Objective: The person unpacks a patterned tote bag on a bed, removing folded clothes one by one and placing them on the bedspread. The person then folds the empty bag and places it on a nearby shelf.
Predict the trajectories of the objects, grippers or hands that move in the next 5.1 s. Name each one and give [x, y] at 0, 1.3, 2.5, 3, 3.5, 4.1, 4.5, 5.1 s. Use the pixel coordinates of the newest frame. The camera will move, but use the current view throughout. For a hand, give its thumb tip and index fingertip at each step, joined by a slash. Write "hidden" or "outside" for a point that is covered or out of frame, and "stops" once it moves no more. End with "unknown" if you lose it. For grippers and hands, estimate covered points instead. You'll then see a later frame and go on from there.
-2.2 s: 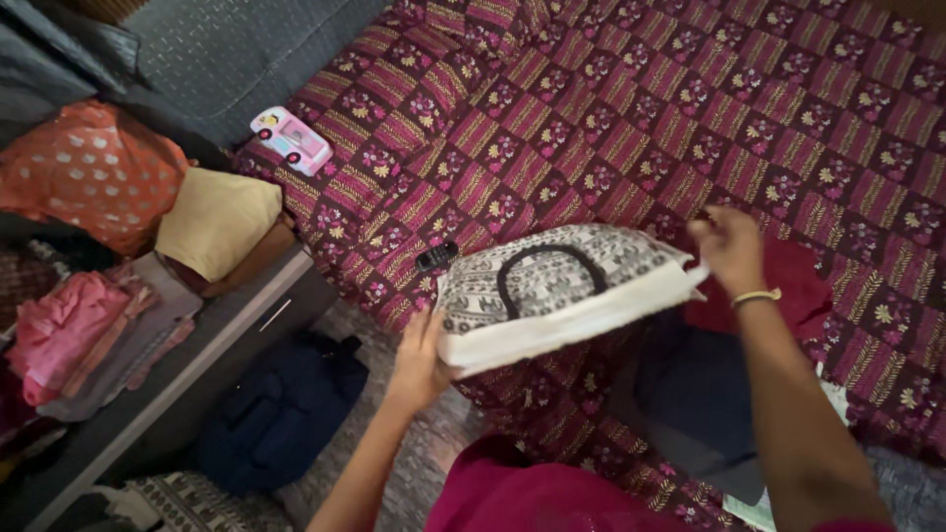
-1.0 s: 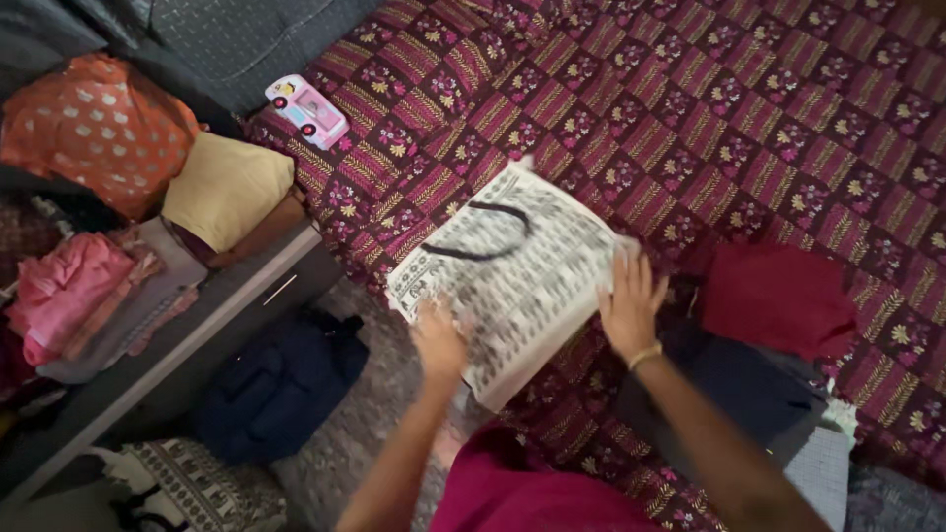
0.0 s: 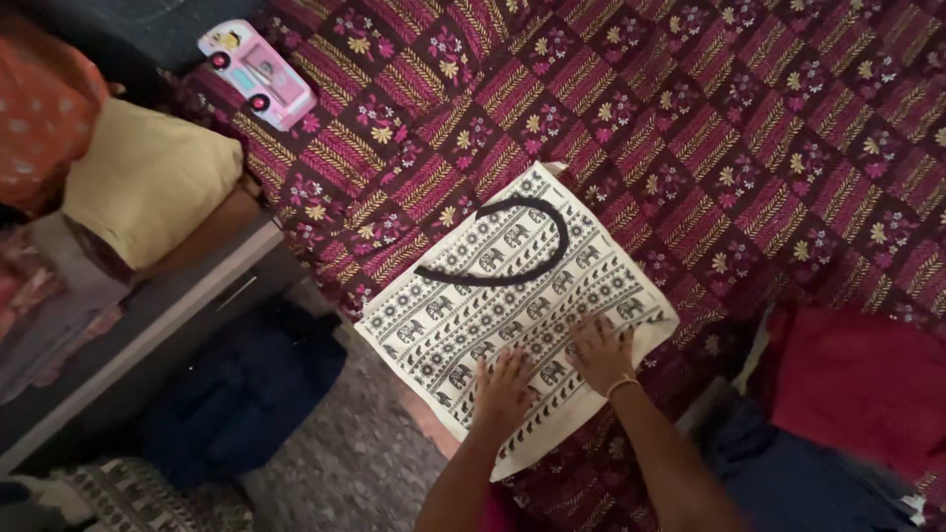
cream elephant-print tote bag with black handles: [517, 313] [523, 316] [526, 346] [570, 358] [670, 349] [768, 313] [775, 315] [736, 304]
left hand: [534, 392]/[529, 356] [527, 366]/[520, 333] [519, 407]/[521, 387] [618, 473]/[618, 429] [507, 341]/[469, 300] [539, 330]/[503, 261] [563, 313]/[566, 286] [516, 235]/[528, 235]
right hand: [569, 356]/[570, 322] [628, 346]/[626, 333] [542, 332]/[558, 343] [637, 367]/[639, 357] [774, 363]/[760, 370] outside outside outside

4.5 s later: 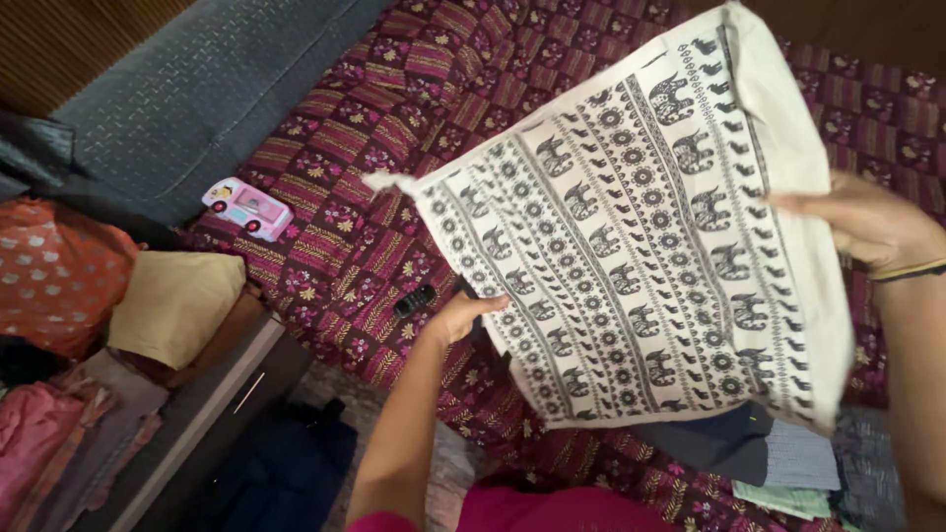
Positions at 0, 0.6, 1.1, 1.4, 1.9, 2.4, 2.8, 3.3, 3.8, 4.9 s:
cream elephant-print tote bag with black handles: [628, 244] [601, 245] [525, 244] [557, 265] [524, 284] [489, 306] [484, 302] [485, 322] [437, 332] [518, 390]
left hand: [505, 303]/[506, 290] [446, 250]/[456, 250] [486, 251]/[506, 242] [515, 237]/[537, 226] [482, 252]/[506, 237] [514, 232]/[547, 218] [484, 244]/[520, 225] [426, 287]/[467, 253] [391, 407]/[343, 361] [473, 398]/[463, 364]
right hand: [774, 201]/[753, 189] [754, 232]/[738, 216] [663, 269]/[647, 271] [681, 323]/[694, 279] [680, 302]/[625, 297] [477, 382]/[449, 341] [532, 290]/[551, 206] [516, 273]/[510, 259] [471, 304]/[481, 281] [591, 371]/[583, 335]

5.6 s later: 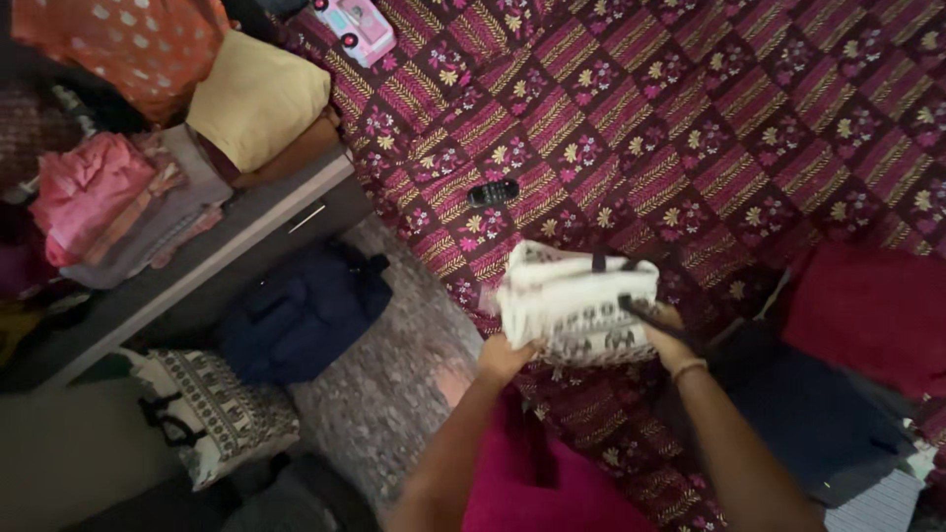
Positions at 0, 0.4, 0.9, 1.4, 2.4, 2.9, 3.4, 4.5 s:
cream elephant-print tote bag with black handles: [579, 307] [579, 318] [568, 317] [567, 324] [569, 288] [550, 285] [400, 195] [157, 116]
left hand: [543, 341]/[532, 339] [549, 335]/[528, 335] [574, 324]/[557, 277] [563, 324]/[550, 285] [518, 284]/[522, 290] [469, 293]/[474, 256] [361, 238]/[311, 203] [172, 203]/[143, 171]
right hand: [628, 308]/[628, 311] [584, 317]/[612, 283] [547, 315]/[561, 279] [553, 313]/[560, 278] [617, 284]/[601, 286] [611, 255]/[593, 250] [432, 169]/[438, 158] [119, 144]/[89, 99]

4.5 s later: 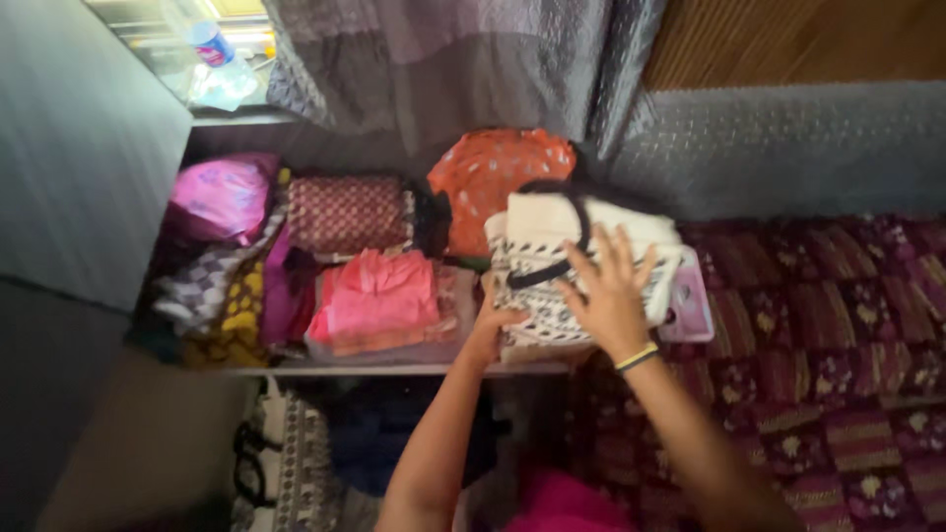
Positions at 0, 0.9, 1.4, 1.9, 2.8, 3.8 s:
cream elephant-print tote bag with black handles: [579, 269] [557, 273] [559, 284] [550, 263] [558, 250] [549, 238]
left hand: [522, 317]/[510, 271] [540, 285]/[505, 249] [541, 293]/[507, 255] [531, 281]/[494, 262] [532, 268]/[525, 260] [513, 283]/[463, 253]
right hand: [556, 285]/[566, 248] [553, 262]/[561, 229] [551, 269]/[561, 239] [562, 249]/[571, 218] [611, 235]/[602, 240] [573, 240]/[615, 197]

